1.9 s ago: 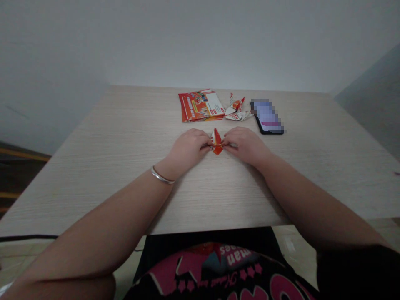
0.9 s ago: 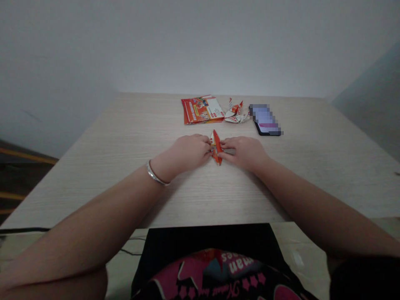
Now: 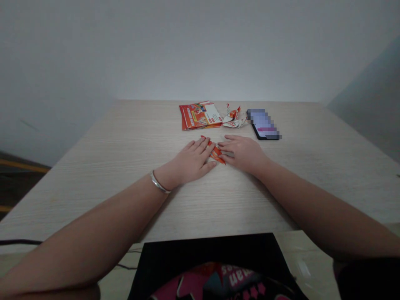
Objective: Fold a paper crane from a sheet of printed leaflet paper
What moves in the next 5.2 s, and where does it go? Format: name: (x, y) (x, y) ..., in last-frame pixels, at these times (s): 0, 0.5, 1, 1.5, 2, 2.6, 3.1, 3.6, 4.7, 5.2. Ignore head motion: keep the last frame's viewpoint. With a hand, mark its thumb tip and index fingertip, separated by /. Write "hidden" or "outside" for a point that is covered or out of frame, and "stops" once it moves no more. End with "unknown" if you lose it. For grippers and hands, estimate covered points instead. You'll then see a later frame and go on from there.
left hand: (215, 163)/(212, 146) (212, 163)/(210, 148) (206, 148)/(204, 142) (209, 157)/(204, 148) (206, 146)/(209, 148) (210, 158)/(213, 155) (210, 154)/(207, 151) (210, 153)/(210, 146) (204, 165)/(209, 163) (201, 166)/(207, 163)
right hand: (220, 155)/(216, 150) (215, 158)/(216, 146) (214, 161)/(214, 147) (216, 162)/(213, 149) (223, 152)/(218, 151) (224, 151)/(221, 149) (219, 155)/(220, 156) (219, 156)/(215, 146) (219, 162)/(216, 163) (216, 171)/(221, 164)

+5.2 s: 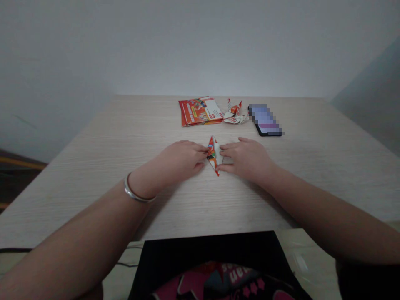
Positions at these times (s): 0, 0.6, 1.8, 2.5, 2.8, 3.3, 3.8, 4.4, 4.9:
partly folded red and white leaflet paper: (215, 155) (217, 151) (217, 147) (217, 149) (215, 149) (214, 149) (214, 151) (214, 154) (214, 155)
left hand: (201, 163)/(207, 160) (210, 169)/(212, 153) (204, 161)/(199, 154) (209, 155)/(210, 152) (209, 154)/(209, 154) (207, 154)/(202, 158) (208, 155)/(202, 158) (210, 157)/(209, 160) (210, 157)/(206, 161)
right hand: (216, 168)/(222, 161) (222, 157)/(220, 143) (237, 150)/(229, 155) (226, 152)/(224, 153) (219, 154)/(218, 155) (219, 153)/(219, 155) (219, 155)/(219, 158) stops

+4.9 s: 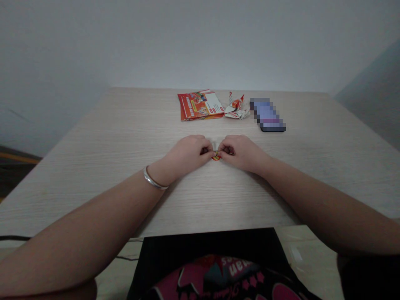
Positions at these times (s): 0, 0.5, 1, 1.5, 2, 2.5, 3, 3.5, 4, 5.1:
left hand: (211, 153)/(207, 157) (209, 150)/(205, 153) (208, 151)/(205, 155) (206, 155)/(206, 157) (206, 152)/(201, 156) (208, 150)/(204, 153) (208, 150)/(205, 153) (212, 159)/(218, 152) (212, 158)/(216, 152) (208, 157)/(205, 157)
right hand: (220, 154)/(221, 157) (218, 149)/(223, 154) (218, 150)/(223, 154) (216, 155)/(216, 157) (216, 155)/(217, 158) (219, 153)/(223, 157) (218, 152)/(221, 156) (225, 147)/(228, 149) (227, 150)/(223, 152) (230, 151)/(226, 153)

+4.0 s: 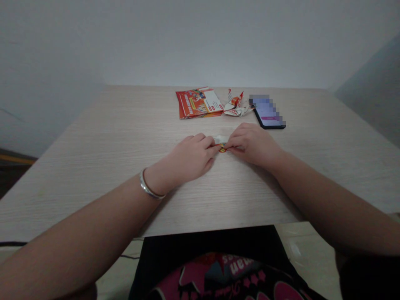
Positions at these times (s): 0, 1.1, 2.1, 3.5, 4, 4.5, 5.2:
left hand: (215, 157)/(218, 150) (210, 156)/(207, 156) (214, 153)/(216, 151) (217, 161)/(216, 149) (210, 154)/(216, 147) (212, 156)/(213, 154) (214, 153)/(210, 156)
right hand: (229, 148)/(225, 150) (233, 148)/(228, 151) (235, 148)/(235, 152) (229, 151)/(221, 151) (226, 155)/(221, 153) (224, 154)/(224, 154) (222, 153)/(221, 154)

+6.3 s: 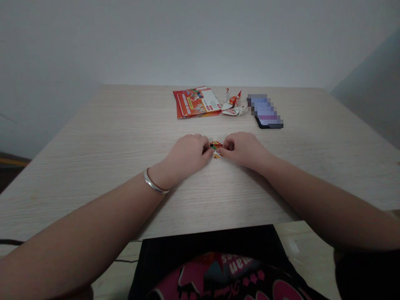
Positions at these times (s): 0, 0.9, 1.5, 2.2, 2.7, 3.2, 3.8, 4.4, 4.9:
partly folded red and white leaflet paper: (216, 149) (214, 150) (218, 147) (221, 145) (223, 145) stops
left hand: (211, 149)/(205, 154) (208, 149)/(202, 152) (211, 154)/(211, 152) (211, 160)/(217, 152) (211, 160)/(218, 152) (214, 159)/(220, 152) (220, 159)/(221, 155) (219, 156)/(218, 155) (217, 154)/(213, 157)
right hand: (217, 150)/(224, 153) (216, 149)/(222, 153) (220, 144)/(226, 149) (229, 149)/(224, 152) (236, 149)/(231, 152) (240, 149)/(239, 154) (236, 153)/(234, 155) (234, 153)/(230, 156) (236, 151)/(234, 156)

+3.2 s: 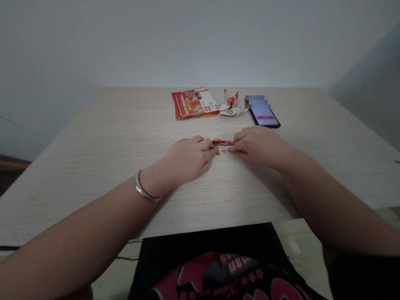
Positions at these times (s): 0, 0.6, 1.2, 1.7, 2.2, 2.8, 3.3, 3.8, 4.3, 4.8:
left hand: (209, 159)/(215, 152) (215, 159)/(216, 155) (213, 157)/(214, 155) (211, 155)/(208, 157) (210, 155)/(209, 155) (209, 155)/(203, 150) (207, 152)/(207, 148) (206, 154)/(209, 155) (209, 158)/(209, 160) (207, 153)/(209, 155)
right hand: (234, 150)/(233, 155) (230, 154)/(228, 156) (228, 154)/(225, 156) (230, 152)/(229, 156) (224, 150)/(221, 140) (223, 157)/(219, 145) (219, 149)/(221, 151) (218, 154)/(218, 154) (227, 151)/(227, 155) (216, 154)/(214, 153)

